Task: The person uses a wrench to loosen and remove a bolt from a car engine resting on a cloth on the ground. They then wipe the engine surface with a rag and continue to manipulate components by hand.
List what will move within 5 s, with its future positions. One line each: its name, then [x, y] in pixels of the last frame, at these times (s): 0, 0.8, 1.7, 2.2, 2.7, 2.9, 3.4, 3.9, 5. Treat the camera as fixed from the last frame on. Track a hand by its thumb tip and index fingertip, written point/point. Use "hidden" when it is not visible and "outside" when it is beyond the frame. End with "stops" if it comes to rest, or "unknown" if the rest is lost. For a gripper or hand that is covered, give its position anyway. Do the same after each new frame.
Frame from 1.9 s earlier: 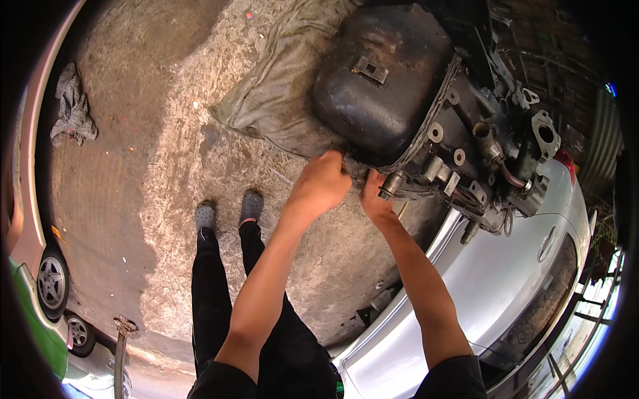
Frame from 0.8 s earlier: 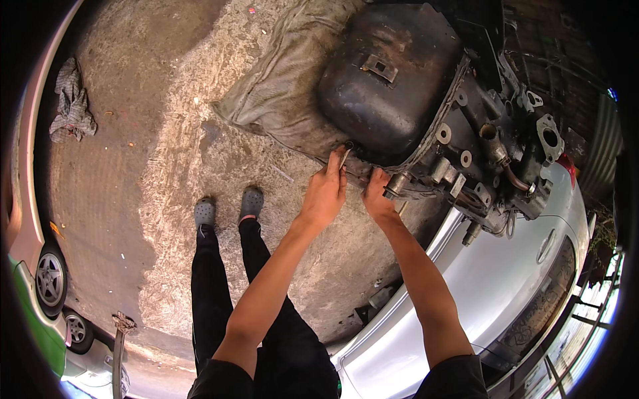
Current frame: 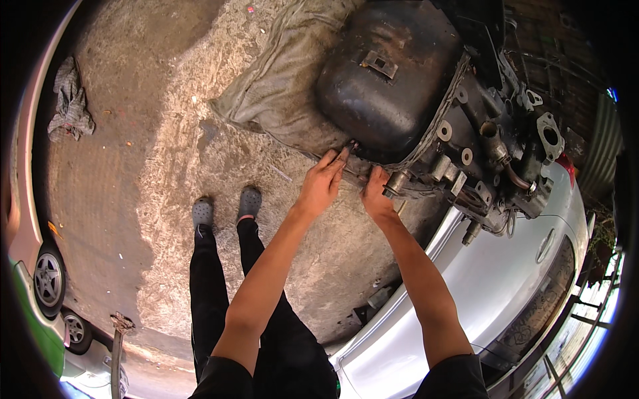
small metal wrench: [348, 154] [350, 170] [349, 153] [348, 154] [352, 162] [351, 161] [350, 156] [346, 158] [345, 153]
left hand: [341, 169]/[347, 149] [352, 172]/[349, 153] [339, 177]/[345, 146] [332, 171]/[346, 149] [348, 178]/[350, 155] [359, 165]/[359, 164] [344, 176]/[344, 159] [338, 180]/[344, 148] [352, 158]/[351, 149]
right hand: [366, 172]/[371, 172] [363, 179]/[371, 166] [367, 174]/[372, 171] [362, 182]/[369, 177] [364, 191]/[372, 171] [361, 194]/[370, 172] [365, 182]/[372, 176] [367, 185]/[372, 182] [365, 178]/[372, 168]

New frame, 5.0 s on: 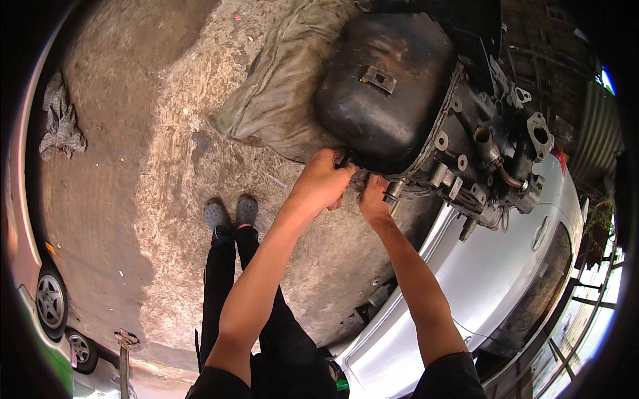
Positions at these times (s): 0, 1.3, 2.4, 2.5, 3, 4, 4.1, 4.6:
left hand: [351, 166]/[349, 156] [333, 185]/[345, 154] [340, 179]/[339, 164] [334, 187]/[339, 159] [335, 183]/[339, 155] [348, 161]/[350, 161] [344, 165]/[346, 163] [344, 174]/[345, 162]

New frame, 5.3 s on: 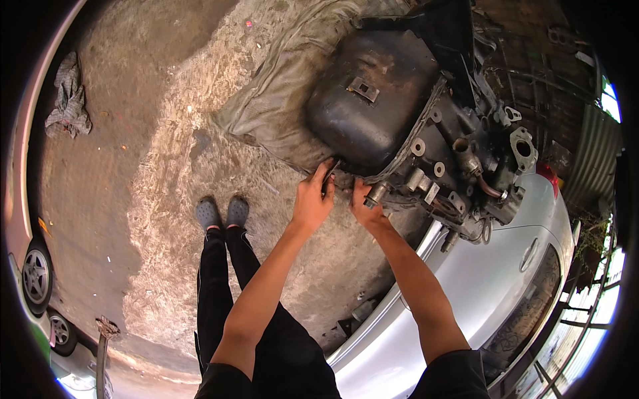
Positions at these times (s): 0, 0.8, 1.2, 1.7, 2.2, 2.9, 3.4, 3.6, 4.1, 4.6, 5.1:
small metal wrench: [329, 176] [329, 174] [329, 172] [330, 172] [334, 178] [336, 167] [334, 167] [334, 166] [337, 167] [347, 177] [327, 174]
left hand: [331, 181]/[331, 159] [329, 177]/[332, 165] [329, 176]/[334, 162] [330, 176]/[335, 164] [336, 184]/[336, 170] [327, 195]/[329, 163] [321, 184]/[331, 157] [319, 183]/[332, 159] [323, 185]/[335, 162] [352, 162]/[350, 167] [331, 183]/[333, 170]
right hand: [350, 201]/[357, 183] [351, 200]/[357, 196] [350, 191]/[353, 189] [346, 197]/[348, 193] [352, 198]/[354, 193] [347, 197]/[353, 188] [350, 201]/[358, 188] [351, 203]/[358, 190] [352, 206]/[360, 181] [348, 200]/[354, 184] [349, 197]/[354, 181]

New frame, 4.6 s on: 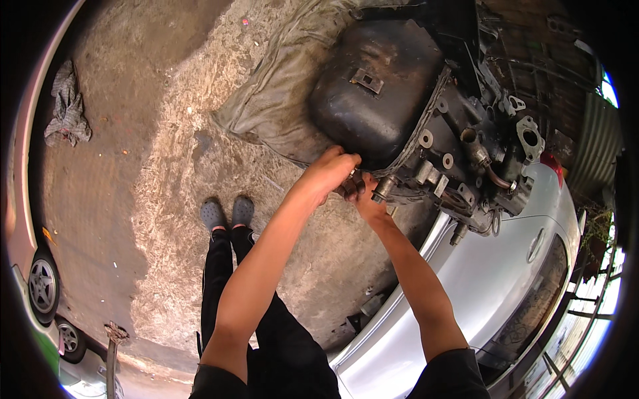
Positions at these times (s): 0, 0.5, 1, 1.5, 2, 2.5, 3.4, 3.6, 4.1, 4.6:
small metal wrench: [352, 172] [332, 169] [334, 170] [340, 164] stops
left hand: [357, 157]/[355, 162] [337, 179]/[338, 165] [332, 191]/[329, 157] [335, 192]/[333, 154] [338, 193]/[331, 160] [350, 173]/[349, 163] [327, 192]/[324, 163] [328, 185]/[325, 157] [328, 181]/[332, 153] [324, 181]/[335, 156]

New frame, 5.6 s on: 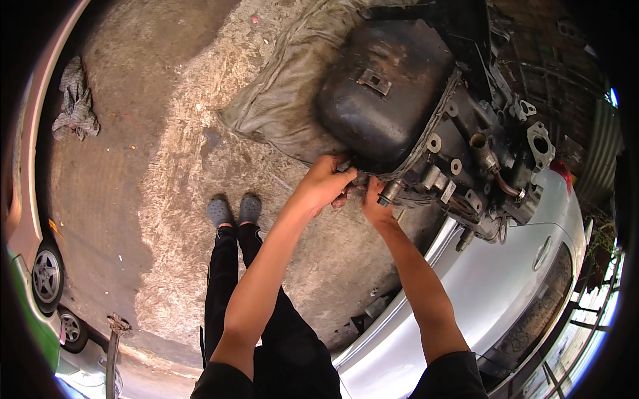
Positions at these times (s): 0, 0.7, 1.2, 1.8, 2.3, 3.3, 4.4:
left hand: [356, 173]/[360, 166] [342, 169]/[342, 157] [336, 181]/[342, 152] [340, 176]/[342, 157] [344, 181]/[345, 161] [334, 182]/[342, 153] [332, 180]/[341, 159]
right hand: [360, 198]/[367, 184] [365, 187]/[366, 177] [363, 194]/[368, 186] [361, 195]/[366, 184] [360, 190]/[367, 181] [366, 184]/[366, 189] [361, 193]/[367, 188]

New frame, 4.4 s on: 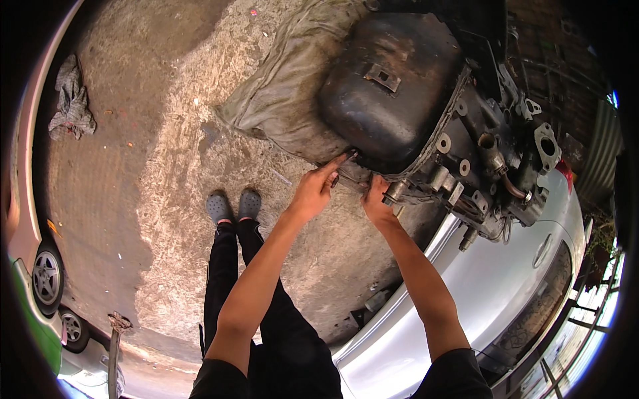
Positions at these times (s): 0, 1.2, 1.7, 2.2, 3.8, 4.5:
left hand: [333, 177]/[343, 155] [336, 175]/[335, 152] [331, 178]/[340, 150] [330, 179]/[343, 154] [336, 183]/[341, 153] [347, 171]/[344, 156]

